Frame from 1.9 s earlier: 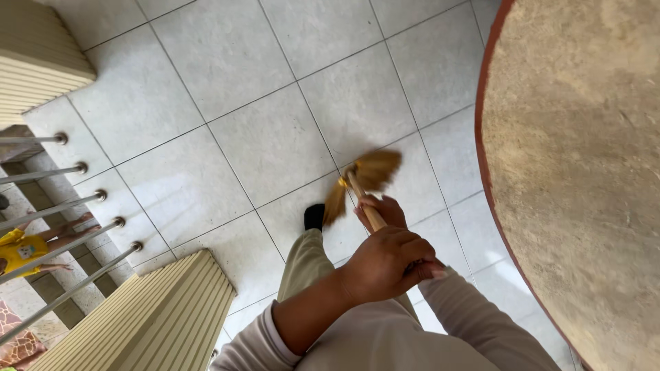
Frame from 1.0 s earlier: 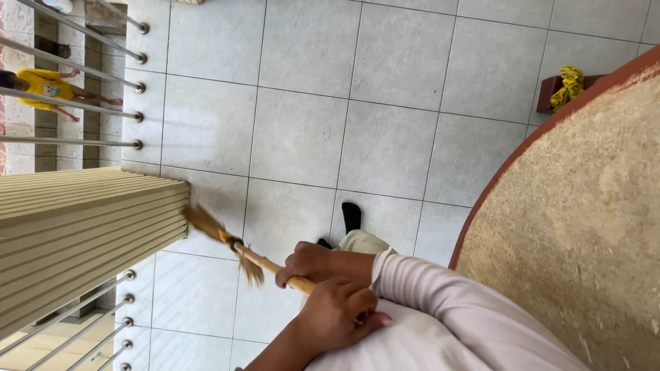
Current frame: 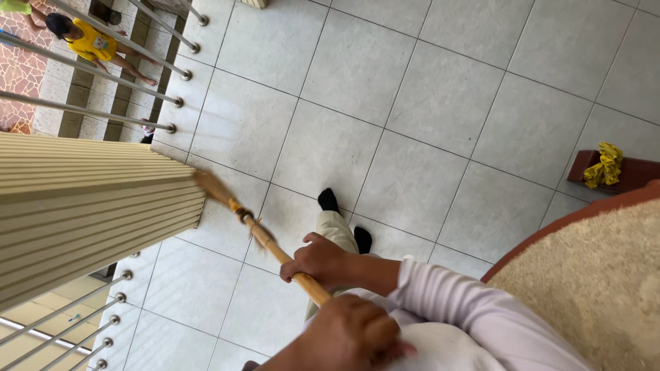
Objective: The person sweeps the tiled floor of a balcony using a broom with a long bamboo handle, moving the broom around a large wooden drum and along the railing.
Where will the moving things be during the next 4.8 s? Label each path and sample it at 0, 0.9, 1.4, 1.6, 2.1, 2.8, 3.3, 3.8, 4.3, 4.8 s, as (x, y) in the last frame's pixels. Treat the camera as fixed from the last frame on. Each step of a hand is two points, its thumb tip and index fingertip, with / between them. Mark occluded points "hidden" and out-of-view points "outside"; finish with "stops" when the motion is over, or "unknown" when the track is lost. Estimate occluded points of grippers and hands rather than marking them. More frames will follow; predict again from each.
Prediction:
straw broom with bamboo handle: (266, 240) (288, 98) (363, 25) outside (399, 45) outside (499, 46) outside (563, 130) outside
left hand: (392, 357)/(379, 347) (368, 210)/(350, 198) (447, 80)/(432, 72) (496, 58)/(476, 52) (510, 109)/(488, 96) (505, 3)/outside outside outside (609, 72)/(592, 75) outside
right hand: (300, 280)/(292, 278) (303, 173)/(295, 163) (358, 91)/(351, 89) (412, 63)/(408, 59) (381, 114)/(375, 116) (462, 25)/(471, 9) (439, 81)/(445, 81) outside (491, 145)/(494, 148) outside

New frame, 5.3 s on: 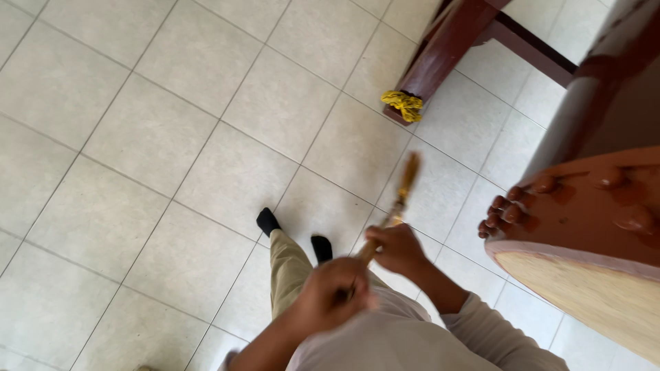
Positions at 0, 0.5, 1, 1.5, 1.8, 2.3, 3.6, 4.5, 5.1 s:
straw broom with bamboo handle: (388, 224) (213, 183) (185, 112) outside (364, 15) (234, 34) (100, 54) outside outside
left hand: (376, 298)/(353, 296) (270, 251)/(250, 259) (190, 220)/(171, 230) (385, 39)/(368, 31) (368, 66)/(361, 54) (309, 99)/(295, 109) (136, 101)/(132, 111) outside outside
right hand: (368, 248)/(367, 241) (231, 220)/(229, 216) (211, 176)/(194, 160) (378, 32)/(375, 27) (355, 75)/(353, 72) (248, 99)/(241, 89) (181, 95)/(170, 87) (62, 130)/(40, 127) (76, 224)/(66, 228)

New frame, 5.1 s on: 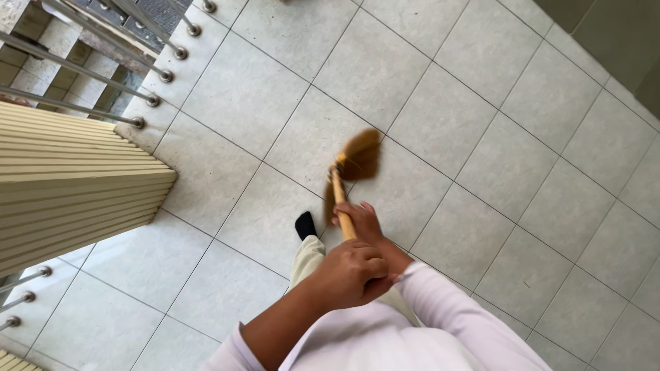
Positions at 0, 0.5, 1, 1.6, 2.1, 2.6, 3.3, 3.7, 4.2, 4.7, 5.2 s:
straw broom with bamboo handle: (339, 194) (384, 163) (327, 75) (276, 100) (263, 84) (250, 33) outside outside outside outside (518, 116)
left hand: (399, 281)/(377, 281) (416, 301)/(388, 293) (421, 114)/(397, 128) (423, 115)/(417, 119) (376, 61)/(351, 81) (377, 68)/(366, 69) outside outside (352, 7)/(327, 21) (392, 8)/outside (499, 74)/(464, 65)
right hand: (341, 219)/(338, 213) (380, 199)/(384, 184) (336, 110)/(333, 117) (320, 152)/(313, 142) (301, 119)/(299, 118) (296, 91)/(294, 83) (262, 27)/(267, 19) (234, 25)/(237, 17) (307, 53)/(313, 49) (359, 59)/(366, 55) (445, 135)/(448, 133)

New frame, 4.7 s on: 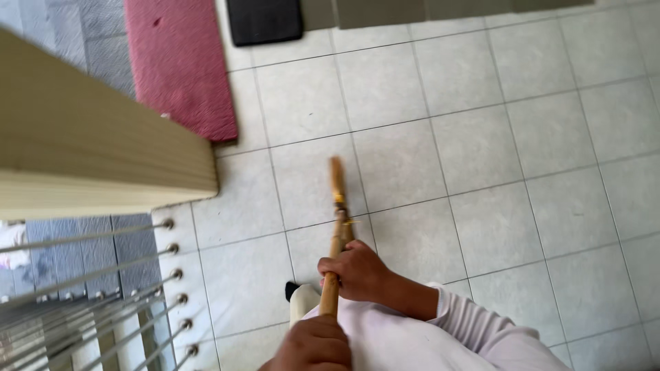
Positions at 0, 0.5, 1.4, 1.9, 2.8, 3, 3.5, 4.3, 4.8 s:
straw broom with bamboo handle: (336, 242) (467, 207) (342, 122) (211, 197) (253, 240) (309, 226) (202, 321) (499, 278) (470, 230)
left hand: outside/(341, 369) (439, 259)/(409, 268) (372, 209)/(345, 221) (307, 224)/(281, 229) (380, 320)/(364, 318) (403, 316)/(386, 316) (272, 366)/outside (462, 332)/(437, 329) (535, 370)/(520, 352)
right hand: (328, 282)/(329, 275) (423, 230)/(424, 227) (350, 168)/(348, 166) (260, 238)/(258, 234) (301, 261)/(296, 257) (342, 245)/(337, 239) (239, 343)/(239, 333) (447, 286)/(450, 284) (415, 259)/(421, 252)

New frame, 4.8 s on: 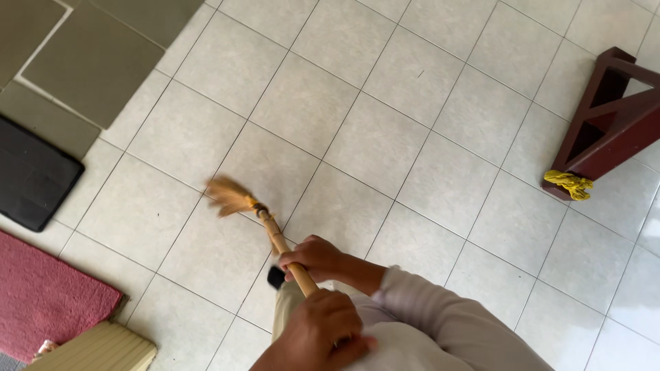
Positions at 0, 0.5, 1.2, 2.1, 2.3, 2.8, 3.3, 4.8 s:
straw broom with bamboo handle: (277, 238) (389, 181) (472, 117) (427, 63) (464, 55) (486, 15) outside outside
left hand: (364, 343)/(342, 340) (344, 209)/(324, 223) (527, 196)/(509, 184) (518, 111)/(493, 99) (584, 72)/(561, 68) (594, 3)/outside outside outside
right hand: (286, 280)/(288, 269) (364, 208)/(356, 201) (426, 165)/(432, 161) (398, 122)/(400, 116) (445, 115)/(445, 104) (462, 70)/(459, 65) (559, 27)/(561, 17) outside

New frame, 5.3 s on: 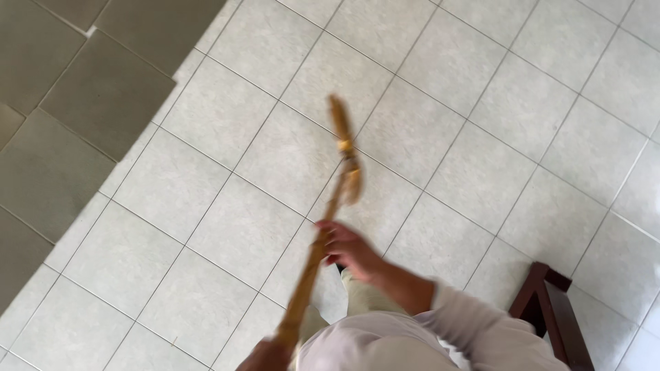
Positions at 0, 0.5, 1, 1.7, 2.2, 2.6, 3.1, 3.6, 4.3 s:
straw broom with bamboo handle: (332, 211) (344, 138) (235, 262) (215, 168) (69, 340) (124, 337) (179, 330) outside outside
left hand: (330, 334)/(318, 335) (343, 193)/(336, 192) (301, 334)/(290, 342) (215, 219)/(221, 219) outside outside outside outside outside
right hand: (324, 243)/(317, 225) (335, 168)/(340, 152) (259, 302)/(257, 281) (249, 176)/(250, 168) (136, 354)/(134, 341) (190, 326)/(171, 326) (222, 298)/(229, 295) outside outside

